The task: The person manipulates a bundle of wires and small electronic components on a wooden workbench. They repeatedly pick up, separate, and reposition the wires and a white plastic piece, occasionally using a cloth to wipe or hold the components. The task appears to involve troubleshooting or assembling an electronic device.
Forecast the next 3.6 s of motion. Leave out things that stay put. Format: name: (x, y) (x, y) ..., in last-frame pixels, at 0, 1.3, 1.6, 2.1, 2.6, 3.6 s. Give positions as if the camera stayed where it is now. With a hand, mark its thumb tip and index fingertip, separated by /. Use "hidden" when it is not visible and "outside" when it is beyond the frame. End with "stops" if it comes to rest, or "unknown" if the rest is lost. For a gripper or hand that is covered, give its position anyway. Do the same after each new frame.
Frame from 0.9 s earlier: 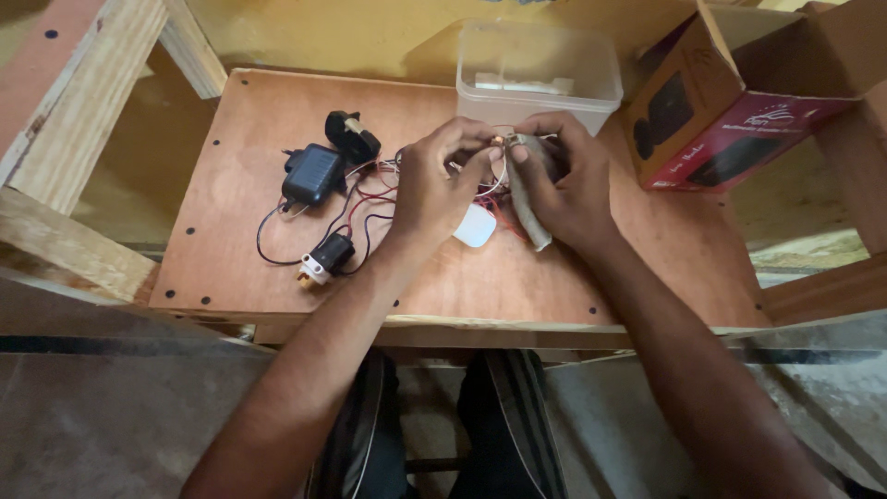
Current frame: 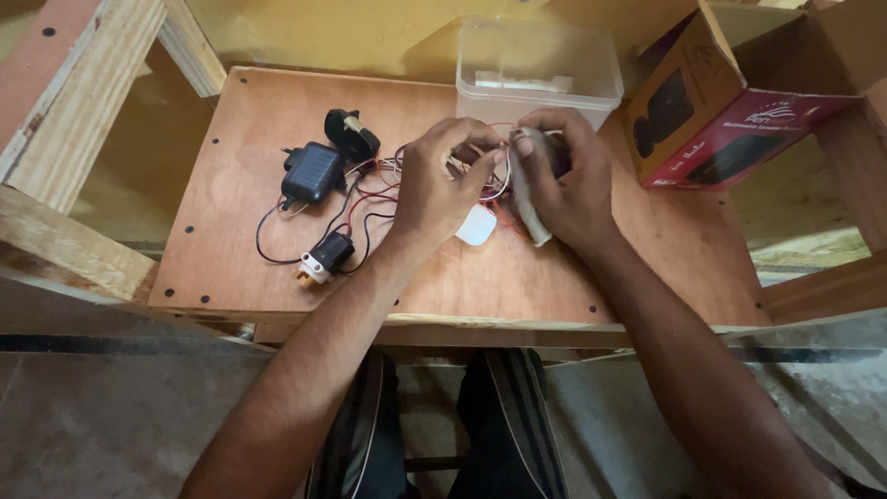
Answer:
left hand: (500, 154)/(495, 138) (497, 157)/(489, 119) (495, 158)/(488, 121) (498, 168)/(499, 122) (505, 171)/(497, 115) (494, 161)/(499, 119)

